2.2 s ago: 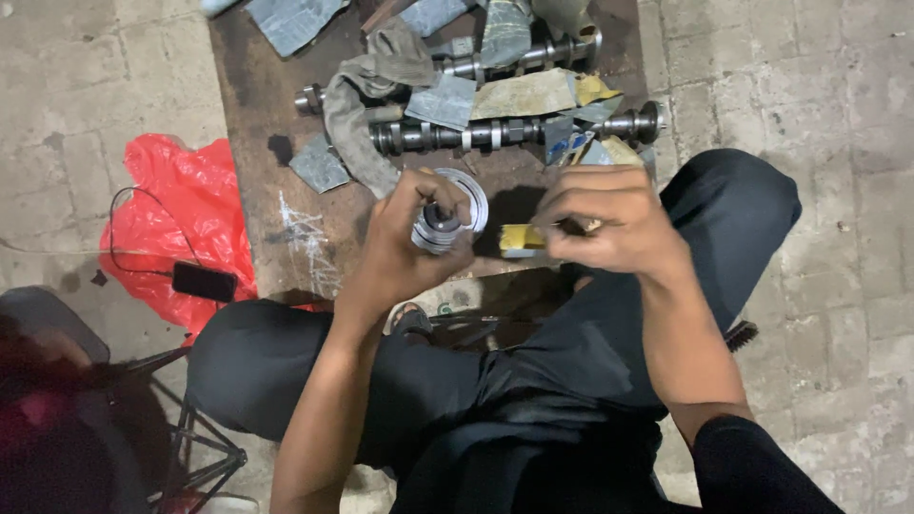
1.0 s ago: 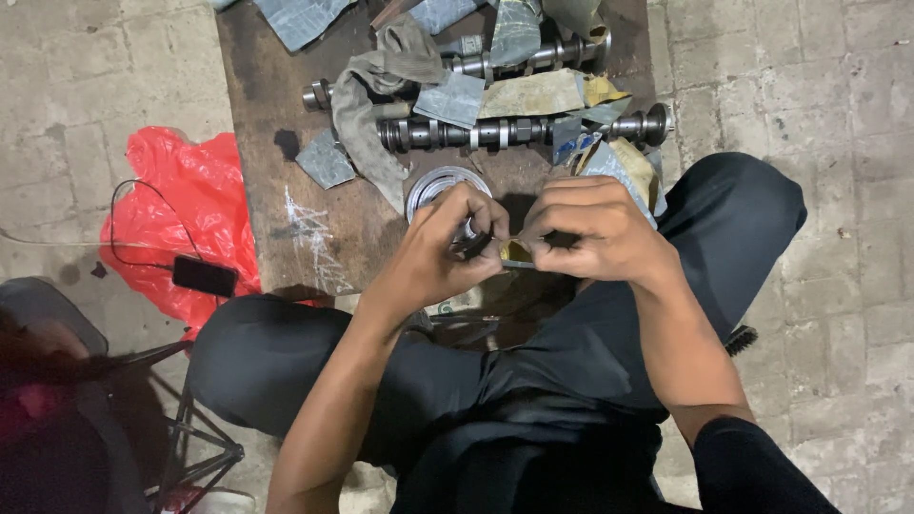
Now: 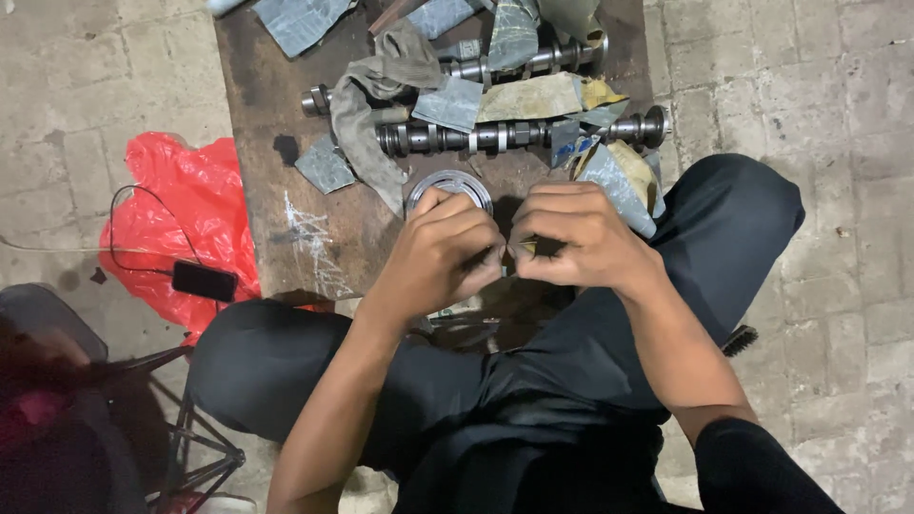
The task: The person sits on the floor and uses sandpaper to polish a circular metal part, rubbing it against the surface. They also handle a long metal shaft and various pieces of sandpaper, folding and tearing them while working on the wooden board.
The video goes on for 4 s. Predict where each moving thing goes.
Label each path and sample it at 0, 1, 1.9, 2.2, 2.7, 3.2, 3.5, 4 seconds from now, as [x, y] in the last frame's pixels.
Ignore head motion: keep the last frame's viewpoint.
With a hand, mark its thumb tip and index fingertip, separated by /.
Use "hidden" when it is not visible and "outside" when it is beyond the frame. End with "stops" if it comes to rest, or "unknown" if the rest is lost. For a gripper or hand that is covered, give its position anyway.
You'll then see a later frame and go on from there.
grey sandpaper piece with yellow backing: [520, 253] [494, 221] [485, 219] [491, 233] [501, 267] [505, 277] [512, 281] [515, 285]
left hand: [513, 248]/[491, 253] [465, 215]/[471, 210] [479, 232]/[487, 217] [487, 247]/[490, 245] [491, 253]/[486, 269] [498, 252]/[484, 278] [505, 250]/[483, 281] [498, 253]/[470, 287]
right hand: [508, 233]/[523, 247] [526, 222]/[532, 204] [507, 221]/[518, 223] [504, 238]/[516, 244] [506, 242]/[535, 265] [508, 244]/[537, 276] [511, 245]/[517, 279] [509, 245]/[486, 267]

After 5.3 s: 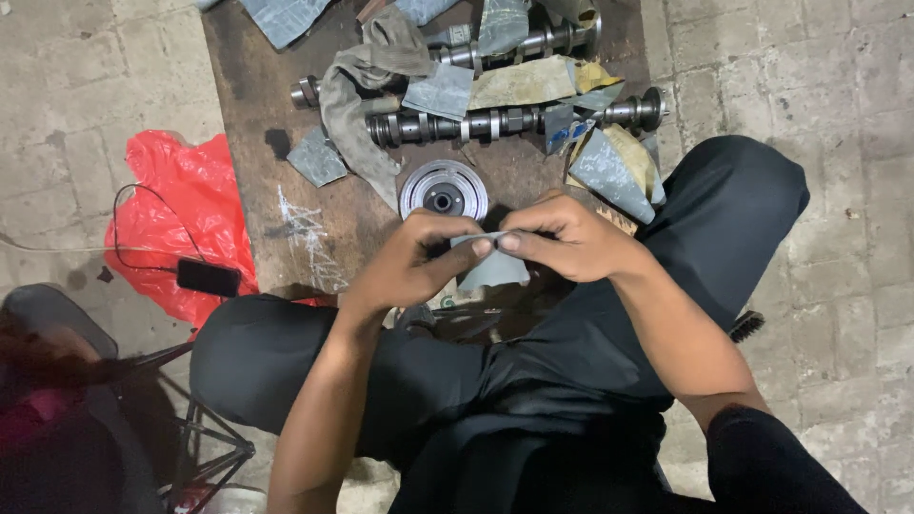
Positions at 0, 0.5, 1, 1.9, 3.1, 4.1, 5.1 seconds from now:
grey sandpaper piece with yellow backing: [494, 264] [499, 265] [500, 265] [493, 287] [497, 285] [499, 285] [499, 268]
left hand: [480, 238]/[477, 268] [493, 239]/[499, 261] [491, 237]/[498, 263] [497, 271]/[493, 297] [491, 263]/[495, 287] [496, 262]/[499, 283] [499, 257]/[499, 272]
right hand: [511, 233]/[493, 256] [512, 239]/[507, 270] [511, 234]/[524, 269] [503, 279]/[487, 304] [506, 281]/[531, 310] [507, 283]/[524, 310] [502, 270]/[520, 295]

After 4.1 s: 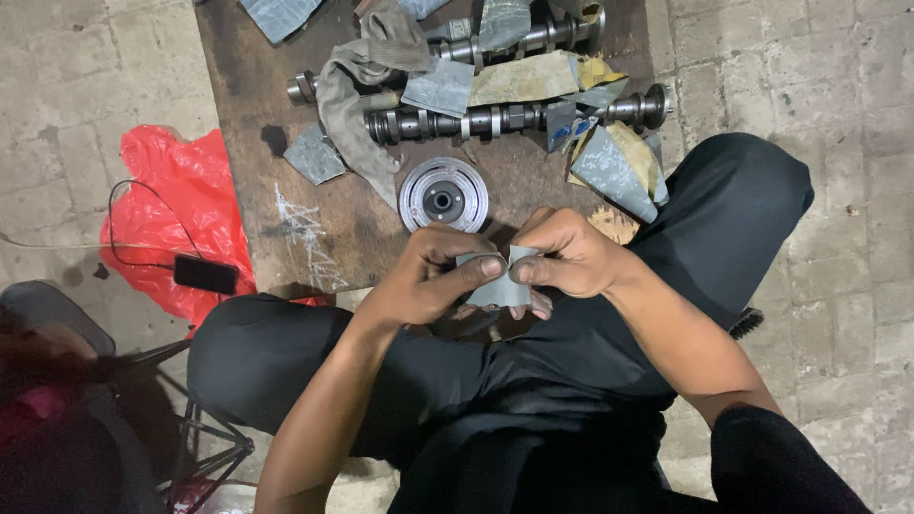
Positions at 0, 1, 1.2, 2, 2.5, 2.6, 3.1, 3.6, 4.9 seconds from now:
grey sandpaper piece with yellow backing: [501, 284] [501, 267] [502, 268] [488, 216] [490, 237] [491, 241] [493, 272] stops
left hand: [498, 261]/[501, 282] [501, 255]/[501, 270] [498, 254]/[498, 274] [479, 230]/[491, 209] [476, 235]/[489, 238] [478, 234]/[496, 239] [478, 261]/[481, 271] [493, 250]/[495, 264] [492, 258]/[495, 267]
right hand: [510, 282]/[527, 309] [504, 268]/[523, 294] [506, 273]/[516, 291] [505, 195]/[514, 216] [501, 235]/[498, 232] [504, 235]/[497, 243] [501, 239]/[523, 265] [508, 241]/[525, 263] [502, 243]/[501, 268]

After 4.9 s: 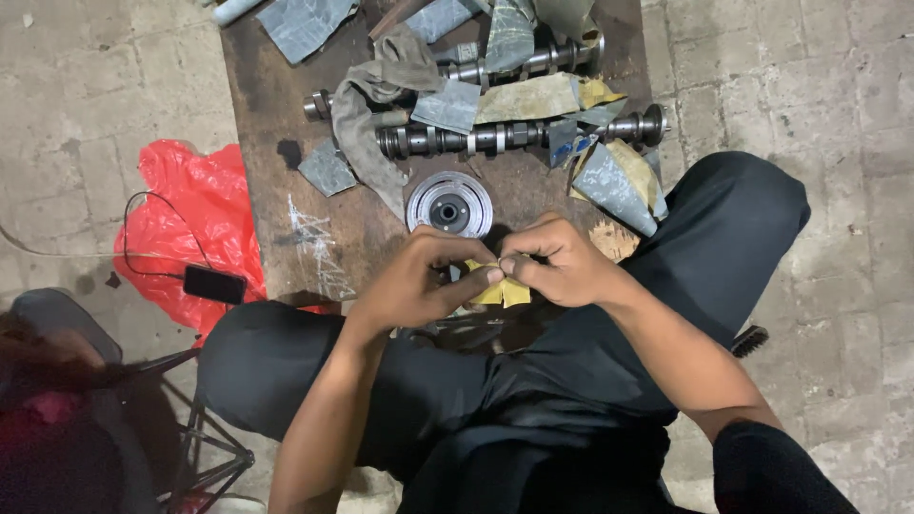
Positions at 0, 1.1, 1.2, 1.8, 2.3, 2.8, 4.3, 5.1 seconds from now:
grey sandpaper piece with yellow backing: [500, 287] [498, 268] [499, 270] [491, 254] [494, 238] [513, 237] [530, 179] [502, 232]
curled grey sandpaper half with yellow backing: hidden hidden hidden hidden hidden [467, 247] [517, 114] [517, 114]
left hand: [494, 272]/[497, 280] [489, 270]/[493, 261] [489, 270]/[493, 266] [486, 268]/[484, 271] [488, 250]/[484, 260] [486, 248]/[492, 255] [497, 193]/[489, 162] [477, 237]/[477, 231]
right hand: [504, 259]/[502, 283] [505, 258]/[501, 267] [501, 259]/[494, 269] [495, 247]/[495, 261] [494, 226]/[496, 246] [508, 222]/[506, 243] [536, 197]/[543, 168] [517, 239]/[513, 243]

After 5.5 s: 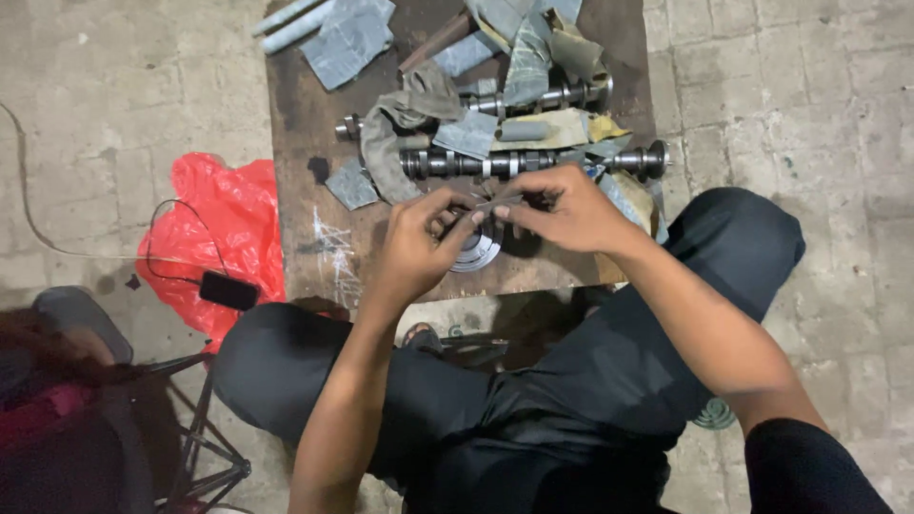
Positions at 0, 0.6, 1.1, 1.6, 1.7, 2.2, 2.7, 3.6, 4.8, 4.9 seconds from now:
grey sandpaper piece with yellow backing: [490, 208] [493, 212] [503, 210] [482, 192] [491, 195] [501, 218] [508, 212] stops
left hand: [477, 218]/[477, 211] [482, 242]/[482, 233] [497, 221]/[497, 228] [480, 190]/[486, 183] [488, 203]/[480, 185] [494, 216]/[490, 206] [498, 214]/[496, 197] [493, 209]/[489, 196] [498, 218]/[492, 204] [500, 214]/[492, 202]
right hand: [507, 215]/[501, 216] [504, 221]/[522, 235] [512, 208]/[518, 227] [502, 201]/[508, 167] [502, 210]/[505, 176] [498, 223]/[498, 210] [503, 219]/[511, 214] [521, 213]/[508, 206] [509, 220]/[507, 220] [513, 211]/[513, 218]

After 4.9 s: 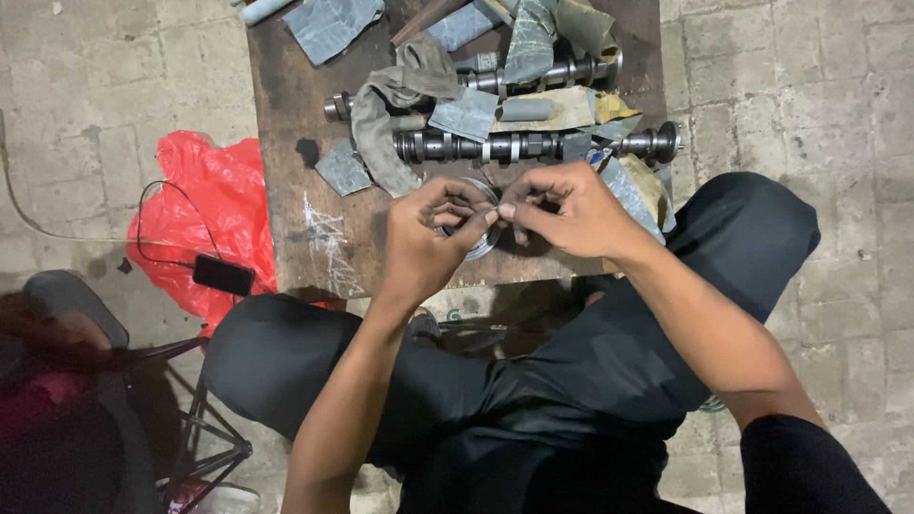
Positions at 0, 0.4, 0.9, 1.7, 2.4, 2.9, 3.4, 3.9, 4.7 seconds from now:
grey sandpaper piece with yellow backing: [497, 210] [492, 195] [499, 218] [501, 203] [498, 217] [494, 217] [491, 209] [499, 217] [516, 199]
left hand: [493, 216]/[485, 203] [486, 200]/[480, 186] [474, 226]/[472, 187] [480, 271]/[481, 180] [487, 261]/[477, 173] [489, 225]/[479, 223] [475, 216]/[460, 197] stops
right hand: [508, 212]/[508, 221] [502, 198]/[502, 198] [494, 228]/[514, 228] [507, 214]/[509, 212] [500, 218]/[509, 219] [504, 222]/[501, 210] [501, 202]/[498, 206] [513, 237]/[502, 220] [508, 238]/[511, 228]

